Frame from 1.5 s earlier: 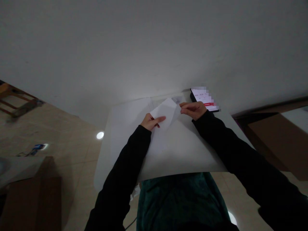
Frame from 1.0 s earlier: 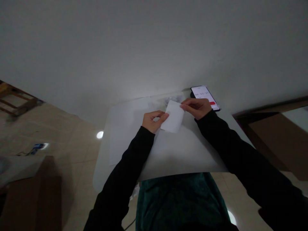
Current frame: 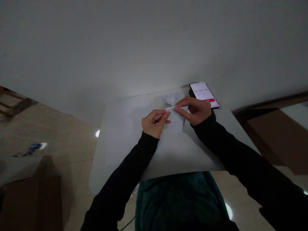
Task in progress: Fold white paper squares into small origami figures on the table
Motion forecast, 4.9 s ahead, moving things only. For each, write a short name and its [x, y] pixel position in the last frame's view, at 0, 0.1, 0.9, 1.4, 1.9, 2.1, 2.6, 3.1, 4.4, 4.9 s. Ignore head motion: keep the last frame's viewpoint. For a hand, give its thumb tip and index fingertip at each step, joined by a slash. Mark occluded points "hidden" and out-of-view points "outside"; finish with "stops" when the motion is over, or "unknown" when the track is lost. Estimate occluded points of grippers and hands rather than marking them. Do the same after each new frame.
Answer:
folded white paper sheet: [174, 120] [175, 120] [177, 122] [177, 122] [177, 123] [177, 123] [171, 119] [170, 120] [165, 111] [165, 108]
left hand: [169, 113]/[167, 113] [170, 114]/[167, 113] [171, 115]/[169, 112] [170, 117]/[170, 113] [170, 117]/[170, 114] [170, 118]/[169, 114] [166, 110]/[163, 110] [164, 109]/[161, 109] [158, 116]/[162, 111] [163, 121]/[171, 116]
right hand: [175, 111]/[177, 110] [175, 111]/[177, 110] [175, 114]/[179, 114] [175, 115]/[180, 114] [175, 115]/[179, 114] [175, 114]/[179, 114] [174, 107]/[175, 102] [173, 106]/[175, 106] [175, 107]/[173, 104] [177, 107]/[177, 106]

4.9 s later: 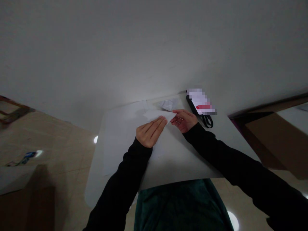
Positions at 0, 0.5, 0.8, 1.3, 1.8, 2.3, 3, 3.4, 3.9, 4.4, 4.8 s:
folded white paper sheet: [163, 115] [162, 114] [164, 115] [164, 119] [166, 123] [166, 122] [163, 120] [161, 120] [158, 118] [159, 118] [161, 123]
left hand: [161, 128]/[169, 123] [160, 124]/[165, 120] [157, 118]/[159, 116] [158, 115]/[156, 114] [160, 114]/[157, 114] [159, 114]/[156, 114] [154, 112]/[151, 112] [154, 112]/[151, 113] [151, 111]/[148, 112] [148, 111]/[146, 111] [155, 115]/[153, 114]
right hand: [175, 114]/[175, 113] [174, 114]/[175, 112] [171, 114]/[172, 112] [174, 113]/[175, 115] [172, 113]/[173, 116] [171, 114]/[172, 114] [166, 118]/[170, 122] [165, 119]/[169, 123] [164, 121]/[165, 125] [166, 119]/[165, 123] [168, 121]/[168, 124]

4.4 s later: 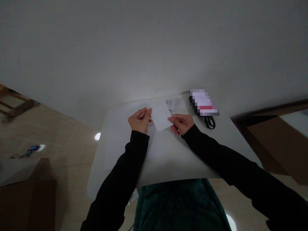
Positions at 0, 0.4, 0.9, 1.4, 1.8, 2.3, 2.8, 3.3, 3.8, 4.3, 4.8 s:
folded white paper sheet: [161, 116] [163, 122] [171, 124] [172, 127] [174, 128] [175, 130] [174, 128] [174, 128] [174, 128] [176, 127] [173, 127]
left hand: [151, 109]/[149, 109] [158, 113]/[156, 112] [166, 118]/[162, 120] [163, 117]/[165, 114] [163, 119]/[165, 115] [164, 118]/[165, 119] [163, 124]/[171, 118] [163, 122]/[169, 116] [164, 121]/[169, 117] [165, 125]/[170, 119] [166, 120]/[165, 119]
right hand: [168, 118]/[168, 121] [170, 120]/[171, 123] [171, 115]/[172, 117] [172, 117]/[172, 117] [171, 119]/[172, 118] [171, 120]/[170, 121] [172, 117]/[170, 119] [172, 117]/[170, 118] [172, 117]/[170, 118] [172, 117]/[171, 118] [180, 104]/[172, 112]

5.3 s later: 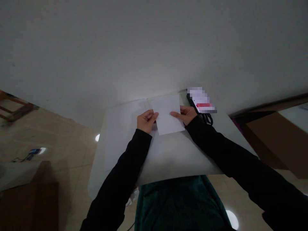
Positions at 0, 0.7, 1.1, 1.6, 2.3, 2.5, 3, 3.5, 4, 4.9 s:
folded white paper sheet: [168, 115] [170, 113] [170, 112] [167, 116] [169, 123] [169, 123] [170, 124] [170, 125] [171, 124] [173, 126]
left hand: [160, 114]/[156, 112] [161, 116]/[154, 110] [160, 118]/[157, 112] [157, 117]/[149, 110] [164, 132]/[168, 128] [164, 135]/[169, 133] [165, 142]/[172, 136] [167, 141]/[175, 134] [167, 142]/[175, 134] [174, 135]/[176, 134]
right hand: [171, 113]/[170, 110] [174, 109]/[173, 109] [174, 108]/[174, 109] [177, 111]/[176, 102] [180, 132]/[177, 134] [181, 131]/[178, 132] [177, 124]/[180, 126] stops

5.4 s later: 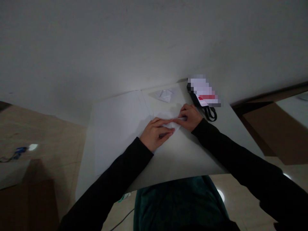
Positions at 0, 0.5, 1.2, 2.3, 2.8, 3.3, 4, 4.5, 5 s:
left hand: [173, 134]/[176, 132] [172, 134]/[174, 129] [172, 134]/[173, 131] [172, 134]/[173, 131] [169, 133]/[174, 131] [169, 133]/[174, 131] [147, 135]/[164, 131] [164, 131]/[164, 131] [168, 126]/[161, 126]
right hand: [172, 121]/[179, 122] [173, 120]/[178, 121] [180, 122]/[177, 120] [179, 136]/[173, 134] [189, 128]/[182, 127] [177, 139]/[172, 139] [185, 126]/[179, 130] [182, 128]/[175, 132] [180, 130]/[174, 133]

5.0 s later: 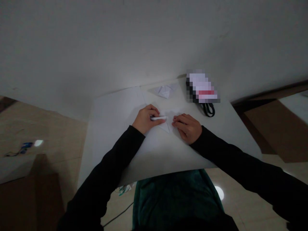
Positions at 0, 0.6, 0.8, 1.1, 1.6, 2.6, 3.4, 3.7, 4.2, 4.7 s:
folded white paper sheet: [168, 119] [167, 120] [167, 120] [167, 120] [165, 121] [164, 121] [164, 121] [164, 121] [162, 120] [161, 121]
left hand: [166, 121]/[159, 121] [165, 121]/[159, 119] [165, 121]/[159, 119] [166, 121]/[159, 119] [165, 138]/[169, 130] [165, 146]/[170, 133] [165, 145]/[169, 130] [162, 142]/[169, 132] [160, 141]/[169, 132] [158, 134]/[158, 125]
right hand: [178, 126]/[172, 128] [177, 129]/[168, 126] [175, 130]/[166, 126] [175, 128]/[165, 126] [174, 125]/[165, 127] [174, 125]/[165, 127] [173, 127]/[165, 123] stops

